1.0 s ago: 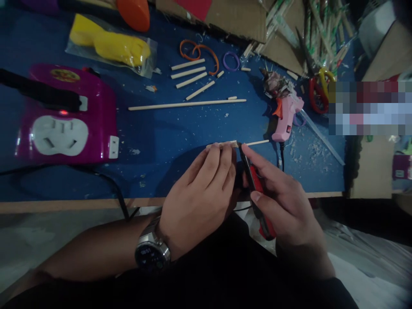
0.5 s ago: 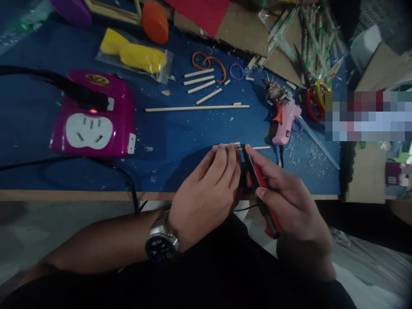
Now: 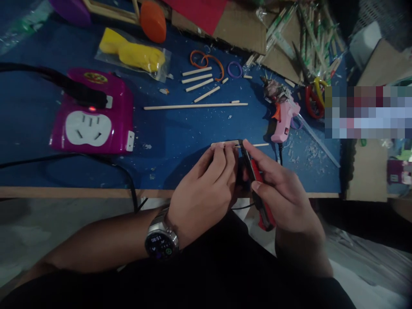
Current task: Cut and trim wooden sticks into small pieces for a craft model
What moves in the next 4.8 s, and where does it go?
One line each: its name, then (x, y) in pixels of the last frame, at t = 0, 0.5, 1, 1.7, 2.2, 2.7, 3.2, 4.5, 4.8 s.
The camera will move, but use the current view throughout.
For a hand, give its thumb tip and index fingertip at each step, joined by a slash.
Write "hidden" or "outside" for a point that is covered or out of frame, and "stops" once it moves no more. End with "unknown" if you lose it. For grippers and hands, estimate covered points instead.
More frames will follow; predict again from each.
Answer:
red and black utility knife: (256, 184) (255, 184) (256, 187) (258, 191) (265, 201) (282, 187) (289, 178) (278, 173) (279, 169)
thin round wooden stick: (239, 146) (239, 146) (239, 146) (240, 147) (240, 147) (242, 150) (236, 157) (242, 156) (244, 153)
left hand: (236, 183)/(239, 150) (236, 183)/(239, 150) (237, 184)/(238, 149) (238, 184)/(239, 149) (238, 184)/(239, 150) (238, 180)/(241, 153) (228, 163)/(228, 158) (227, 187)/(238, 162) (232, 191)/(238, 159)

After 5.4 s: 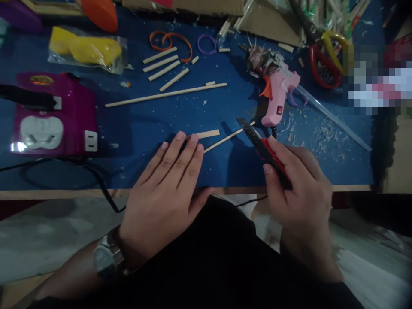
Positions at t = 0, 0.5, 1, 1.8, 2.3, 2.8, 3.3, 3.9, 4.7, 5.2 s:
red and black utility knife: (267, 154) (256, 168) (251, 171) (247, 173) (247, 173) (242, 172) stops
flat popsicle stick piece: (203, 135) (203, 135) (203, 135) (203, 135) (203, 135) (202, 135) (180, 119) stops
left hand: (209, 187)/(207, 146) (209, 188)/(209, 147) (209, 187)/(206, 146) (210, 187)/(204, 146) (210, 187)/(204, 147) (228, 190)/(223, 148) (230, 192)/(224, 147) (225, 187)/(226, 148) stops
right hand: (267, 170)/(268, 136) (259, 182)/(252, 149) (250, 185)/(245, 150) (248, 186)/(243, 153) (250, 184)/(244, 152) (249, 185)/(239, 153) (247, 184)/(240, 153) (249, 187)/(238, 157) (248, 185)/(233, 155) (248, 189)/(237, 159)

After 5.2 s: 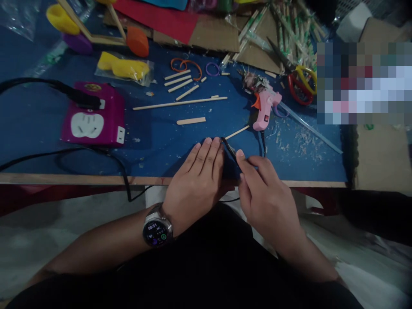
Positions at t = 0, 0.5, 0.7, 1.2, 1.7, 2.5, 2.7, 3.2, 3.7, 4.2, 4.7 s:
red and black utility knife: (239, 164) (236, 159) (237, 161) (240, 166) (236, 159) (237, 157) (237, 160) (242, 167) (251, 165) (249, 160) (246, 163)
left hand: (225, 180)/(224, 146) (230, 181)/(224, 145) (228, 180)/(225, 146) (233, 183)/(224, 146) (230, 181)/(227, 146) (229, 180)/(226, 147) (230, 180)/(227, 146) (229, 177)/(224, 141) (227, 179)/(215, 137) (226, 180)/(216, 142) (225, 180)/(217, 142)
right hand: (245, 179)/(236, 153) (241, 170)/(233, 146) (243, 174)/(235, 149) (244, 179)/(237, 155) (240, 172)/(227, 145) (243, 168)/(232, 144) (243, 172)/(233, 146) (246, 180)/(237, 153) (251, 175)/(246, 148) (251, 171)/(246, 145) (249, 174)/(245, 149)

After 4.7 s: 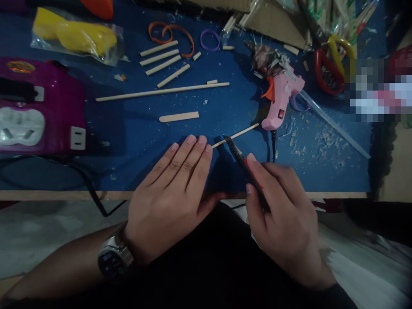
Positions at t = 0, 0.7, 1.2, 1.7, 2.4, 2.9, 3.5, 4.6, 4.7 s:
red and black utility knife: (250, 174) (245, 178) (241, 172) (239, 175) (238, 175) (235, 167) (239, 175) (232, 159) (235, 163)
thin round wooden stick: (228, 139) (228, 139) (226, 138) (227, 136) (228, 136) (226, 134) (228, 136) (227, 129) (228, 130)
left hand: (222, 192)/(213, 147) (225, 195)/(213, 147) (225, 193)/(216, 142) (228, 188)/(221, 140) (229, 189)/(220, 140) (228, 188)/(219, 138) (229, 189)/(220, 139) (224, 182)/(216, 128) (225, 182)/(216, 129)
right hand: (253, 188)/(250, 157) (247, 192)/(244, 158) (243, 185)/(235, 153) (244, 188)/(235, 155) (245, 187)/(232, 151) (239, 180)/(230, 147) (244, 189)/(236, 156) (238, 175)/(228, 141) (240, 178)/(231, 144)

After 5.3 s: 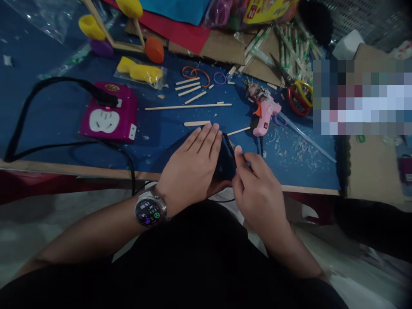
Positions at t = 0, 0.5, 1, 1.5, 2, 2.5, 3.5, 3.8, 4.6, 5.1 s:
red and black utility knife: (236, 160) (232, 154) (231, 154) (233, 155) (227, 149) (233, 157) (240, 158) (226, 142) (247, 135) (247, 135)
thin round wooden stick: (229, 135) (228, 133) (230, 132) (229, 131) (227, 128) (229, 131) (223, 130) (234, 113) (266, 125) (254, 129)
left hand: (231, 177)/(223, 134) (228, 174)/(223, 135) (227, 175)/(225, 140) (229, 177)/(225, 140) (228, 175)/(226, 137) (229, 176)/(224, 138) (213, 131)/(206, 134) (230, 113)/(221, 116) (242, 128)/(239, 134) (240, 131)/(237, 138)
right hand: (238, 173)/(232, 145) (236, 164)/(228, 141) (236, 166)/(230, 142) (238, 169)/(231, 145) (232, 158)/(227, 136) (240, 170)/(233, 148) (253, 164)/(237, 156) (233, 151)/(223, 139) (279, 120)/(263, 127) (261, 132)/(252, 127)

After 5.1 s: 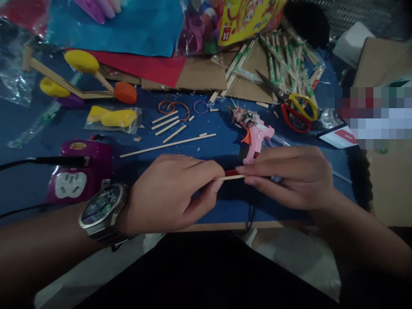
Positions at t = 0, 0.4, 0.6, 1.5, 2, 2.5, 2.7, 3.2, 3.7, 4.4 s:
thin round wooden stick: (237, 177) (241, 187) (239, 192) (238, 201) (233, 179) (235, 187) (232, 178) (232, 186) (235, 190) (235, 194)
left hand: (219, 181)/(220, 185) (206, 155)/(228, 161) (206, 152)/(229, 153) (205, 154)/(240, 145) (223, 182)/(226, 183) (229, 189)/(220, 190) (226, 183)/(217, 184) (226, 187)/(219, 195) (232, 191)/(224, 201) (230, 193)/(223, 204)
right hand: (245, 183)/(232, 178) (245, 194)/(237, 193) (241, 199)/(236, 196) (240, 205)/(233, 198) (236, 185)/(231, 182) (239, 192)/(234, 193) (236, 182)/(232, 183) (234, 192)/(239, 197) (237, 198)/(241, 201) (238, 201)/(242, 204)

